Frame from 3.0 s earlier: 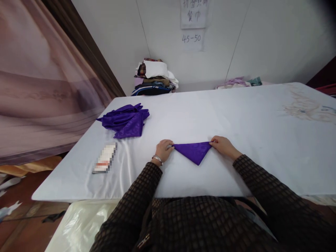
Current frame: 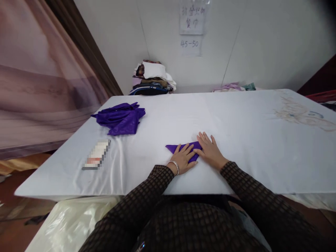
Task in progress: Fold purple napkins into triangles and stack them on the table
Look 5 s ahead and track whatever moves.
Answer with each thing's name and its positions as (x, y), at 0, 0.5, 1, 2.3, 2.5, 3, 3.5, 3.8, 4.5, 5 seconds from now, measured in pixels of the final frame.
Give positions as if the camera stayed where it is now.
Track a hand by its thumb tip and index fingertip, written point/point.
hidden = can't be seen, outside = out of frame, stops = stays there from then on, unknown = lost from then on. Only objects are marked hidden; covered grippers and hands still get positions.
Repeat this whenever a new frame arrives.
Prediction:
left hand: (197, 163)/(198, 151) (175, 148)/(175, 143) (168, 151)/(169, 150) (165, 153)/(170, 153) (165, 152)/(170, 153) (165, 152)/(170, 146) (193, 167)/(186, 150) (183, 165)/(177, 150) (190, 164)/(183, 149) (188, 163)/(182, 149)
right hand: (193, 150)/(194, 137) (190, 156)/(190, 143) (194, 156)/(191, 142) (194, 157)/(191, 142) (194, 157)/(191, 143) (194, 157)/(191, 143) (194, 157)/(191, 143) (194, 157)/(190, 143) (193, 156)/(191, 143) (198, 150)/(196, 140)

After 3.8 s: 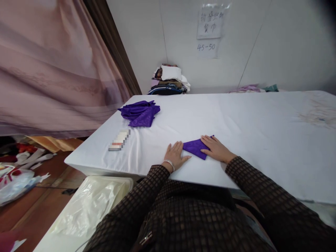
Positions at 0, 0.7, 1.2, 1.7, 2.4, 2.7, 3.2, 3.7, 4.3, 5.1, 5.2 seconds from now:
purple napkin folded into a triangle: (197, 148) (198, 147) (199, 146) (200, 143) (195, 141) (196, 141) (196, 139) (195, 140) stops
left hand: (191, 157)/(186, 144) (197, 157)/(191, 143) (196, 156)/(190, 143) (187, 146)/(190, 142) (186, 141)/(186, 136) (201, 149)/(201, 139) (198, 150)/(201, 140) (199, 150)/(200, 139) (183, 150)/(181, 139) (176, 146)/(177, 146) (176, 147)/(177, 146)
right hand: (201, 151)/(199, 139) (200, 150)/(199, 139) (206, 145)/(205, 136) (214, 145)/(207, 136) (210, 144)/(213, 146) (213, 145)/(217, 147) (197, 146)/(196, 135) (195, 156)/(198, 140) (196, 155)/(198, 142) (197, 155)/(198, 143) unknown

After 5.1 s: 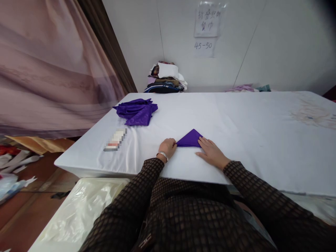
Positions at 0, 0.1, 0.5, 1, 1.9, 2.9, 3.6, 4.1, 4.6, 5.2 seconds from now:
left hand: (175, 145)/(176, 145) (175, 146)/(176, 145) (174, 146)/(176, 145) (174, 145)/(173, 147) (173, 145)/(177, 145) (180, 145)/(182, 143) (173, 145)/(176, 145) (172, 145)/(174, 146) (172, 146)/(173, 147) (180, 148)/(179, 138)

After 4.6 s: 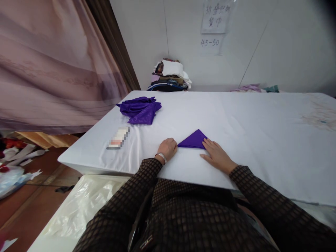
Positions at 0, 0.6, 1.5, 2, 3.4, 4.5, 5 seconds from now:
left hand: (175, 146)/(176, 147) (184, 149)/(183, 139) (203, 148)/(200, 135) (206, 148)/(202, 136) (207, 149)/(205, 137) (203, 149)/(204, 136) (201, 151)/(202, 135)

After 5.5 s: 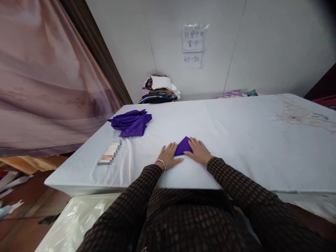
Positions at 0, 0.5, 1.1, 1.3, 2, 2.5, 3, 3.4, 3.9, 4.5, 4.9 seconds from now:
purple napkin folded into a triangle: (185, 147) (185, 147) (188, 145) (190, 144) (191, 154) (192, 156) stops
left hand: (183, 159)/(178, 145) (178, 148)/(176, 145) (182, 146)/(180, 146) (181, 145)/(180, 144) (179, 158)/(184, 156) (193, 160)/(194, 150) (195, 165)/(195, 152) (196, 165)/(195, 152) (201, 155)/(195, 155) (204, 149)/(200, 149) (204, 150)/(202, 147)
right hand: (184, 152)/(187, 141) (184, 152)/(188, 141) (191, 145)/(194, 133) (193, 146)/(193, 134) (200, 155)/(196, 155) (201, 158)/(194, 156) (215, 149)/(210, 144) (208, 144)/(206, 145) (207, 145)/(206, 144) (210, 146)/(207, 145) (208, 147)/(208, 148)

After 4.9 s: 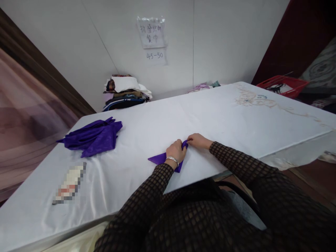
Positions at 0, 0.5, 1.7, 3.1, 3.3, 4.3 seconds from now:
left hand: (184, 146)/(181, 144) (183, 146)/(182, 143) (164, 154)/(164, 156) (183, 162)/(183, 152) (180, 164)/(179, 152) (154, 161)/(156, 153)
right hand: (188, 142)/(187, 144) (185, 145)/(188, 147) (186, 145)/(188, 148) (177, 158)/(176, 146) (178, 160)/(176, 146) unknown

